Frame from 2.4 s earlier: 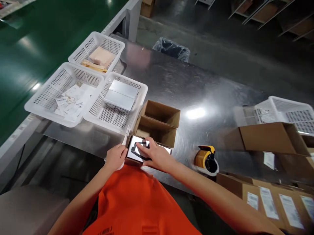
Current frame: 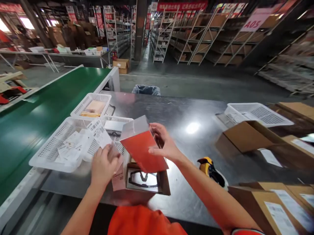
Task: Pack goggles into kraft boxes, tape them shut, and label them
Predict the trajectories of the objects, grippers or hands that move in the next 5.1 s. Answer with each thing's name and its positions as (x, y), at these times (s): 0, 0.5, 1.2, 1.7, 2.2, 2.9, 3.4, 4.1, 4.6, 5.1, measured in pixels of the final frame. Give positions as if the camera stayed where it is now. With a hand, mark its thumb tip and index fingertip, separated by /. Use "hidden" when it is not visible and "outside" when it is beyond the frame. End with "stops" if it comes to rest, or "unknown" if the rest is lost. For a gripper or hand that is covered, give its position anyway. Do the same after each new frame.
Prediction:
boxed goggles: (142, 145) (153, 151) (168, 158) (146, 147) (145, 157) stops
boxed goggles: (114, 127) (114, 127) (114, 127) (114, 127) (114, 127) (114, 127) (113, 127) (144, 154) (144, 153) (148, 126)
small kraft box: (132, 161) (135, 151) (140, 158) (145, 162) (148, 160) (153, 165) (148, 159) stops
small kraft box: (158, 139) (158, 139) (158, 139) (158, 139) (158, 139) (158, 139) (158, 139) (158, 139) (158, 139) (150, 144)
strip of white shipping labels: (104, 144) (107, 180) (108, 178) (106, 178) (106, 178) (111, 150) (84, 158) (126, 131) (124, 127) (103, 174)
left hand: (118, 154)/(113, 147) (131, 159)/(130, 163) (131, 160)/(130, 164) (129, 157)/(129, 159) (128, 157)/(129, 160) (114, 152)/(115, 158) (89, 163)/(92, 165) (136, 149)/(133, 141) (131, 148)/(127, 139) (135, 136)/(133, 139)
right hand: (148, 150)/(148, 126) (159, 164)/(171, 143) (177, 154)/(162, 152) (154, 158)/(148, 140) (151, 161)/(141, 152) (134, 148)/(131, 148) (113, 130)/(111, 119) (152, 140)/(144, 146) (156, 142)/(147, 147) (155, 133)/(155, 118)

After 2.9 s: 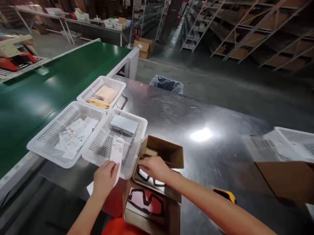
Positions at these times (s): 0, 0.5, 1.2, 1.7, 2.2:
boxed goggles: (124, 125) (120, 125) (160, 192) (160, 191) (166, 141)
small kraft box: (159, 183) (154, 173) stops
small kraft box: (163, 152) (163, 152) (163, 152) (163, 152) (162, 159)
strip of white shipping labels: (114, 160) (80, 162) (142, 156) (140, 149) (99, 185)
left hand: (117, 164)/(116, 169) (85, 172)/(88, 173) (154, 199)/(148, 170) (145, 190)/(139, 165) (146, 146)/(141, 147)
right hand: (141, 162)/(138, 159) (120, 131)/(120, 115) (175, 174)/(160, 178) (182, 180)/(165, 180) (176, 154)/(181, 133)

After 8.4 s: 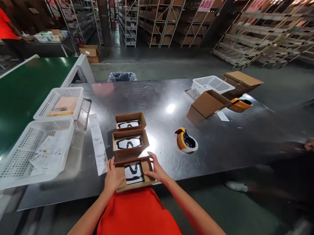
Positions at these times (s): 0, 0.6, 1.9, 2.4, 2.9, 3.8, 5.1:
small kraft box: (134, 174) (136, 175) (133, 176) (137, 168) (138, 164) (131, 170) (134, 175)
yellow tape dispenser: (186, 140) (186, 140) (187, 140) (143, 174) (148, 176) (138, 175) (170, 168)
left hand: (124, 174)/(115, 158) (132, 182)/(128, 177) (121, 172)/(114, 169) (125, 170)/(121, 164) (130, 167)/(130, 176) (120, 175)/(119, 177) (154, 183)/(148, 158)
right hand: (143, 173)/(147, 154) (151, 163)/(147, 166) (182, 144)/(184, 146) (157, 166)/(160, 175) (157, 165)/(159, 175) (141, 166)/(152, 173) (175, 165)/(181, 167)

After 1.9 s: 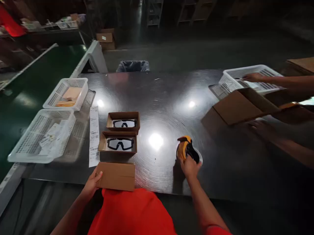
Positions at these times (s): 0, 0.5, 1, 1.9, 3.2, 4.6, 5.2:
boxed goggles: (120, 144) (120, 144) (120, 144) (120, 144) (120, 144) (119, 151) (115, 176)
small kraft box: (116, 176) (122, 170) (120, 168) (122, 167) (116, 176) (163, 151) (163, 151)
small kraft box: (118, 144) (118, 144) (118, 144) (118, 144) (118, 144) (117, 150) (113, 179)
yellow tape dispenser: (188, 151) (117, 181) (124, 183) (116, 179) (153, 180) (189, 179) (142, 157)
left hand: (103, 170)/(101, 165) (105, 171)/(106, 162) (103, 172)/(104, 179) (107, 171)/(107, 172) (133, 190)/(134, 162) (118, 164)/(122, 165) (103, 174)/(100, 152)
right hand: (180, 155)/(182, 157) (131, 178)/(135, 187) (132, 176)/(136, 186) (117, 173)/(127, 182) (158, 179)/(166, 183) (189, 191)/(189, 186) (129, 175)/(138, 162)

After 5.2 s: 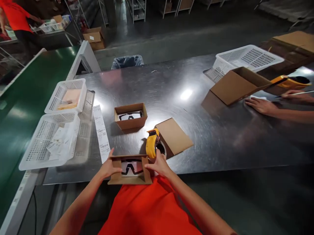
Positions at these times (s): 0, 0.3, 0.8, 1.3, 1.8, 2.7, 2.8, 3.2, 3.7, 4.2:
small kraft box: (130, 170) (131, 166) (132, 164) (127, 169) (126, 158) (115, 168) (117, 167) (122, 166) (124, 174) (133, 165)
yellow tape dispenser: (155, 145) (157, 145) (153, 151) (137, 159) (137, 167) (124, 166) (123, 166) (128, 166) (121, 167) (162, 163)
left hand: (119, 167)/(113, 147) (118, 163)/(119, 150) (123, 165)/(121, 155) (119, 164)/(114, 153) (118, 157)/(121, 164) (106, 165)/(109, 168) (109, 164)/(112, 167) (116, 166)/(117, 166) (124, 183)/(114, 154) (120, 180)/(116, 155)
right hand: (145, 164)/(152, 151) (142, 160)/(150, 152) (151, 164)/(155, 157) (150, 154)/(151, 164) (145, 161)/(148, 167) (124, 160)/(134, 166) (124, 160)/(132, 165) (128, 162)/(136, 167) (122, 162)/(131, 169) (162, 159)/(174, 164)

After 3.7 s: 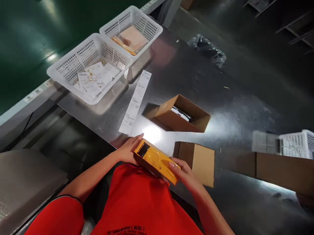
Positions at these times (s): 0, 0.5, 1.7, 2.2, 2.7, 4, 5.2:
boxed goggles: (182, 114) (182, 114) (182, 114) (182, 114) (183, 114) (140, 159) hidden
small kraft box: (140, 160) (152, 159) (163, 160) (165, 151) (198, 158) stops
small kraft box: (183, 114) (183, 114) (183, 114) (183, 114) (184, 114) (142, 159) (149, 151)
yellow tape dispenser: (156, 161) (198, 191) (187, 192) outside hidden (177, 154) (159, 166)
left hand: (138, 168)/(142, 136) (136, 163)/(144, 138) (167, 186)/(187, 175) (151, 164)/(159, 149) (195, 141)/(197, 127) (135, 170)/(141, 151) (137, 147)/(135, 135)
right hand: (167, 162)/(165, 171) (207, 191)/(210, 202) (194, 188)/(190, 192) outside unknown

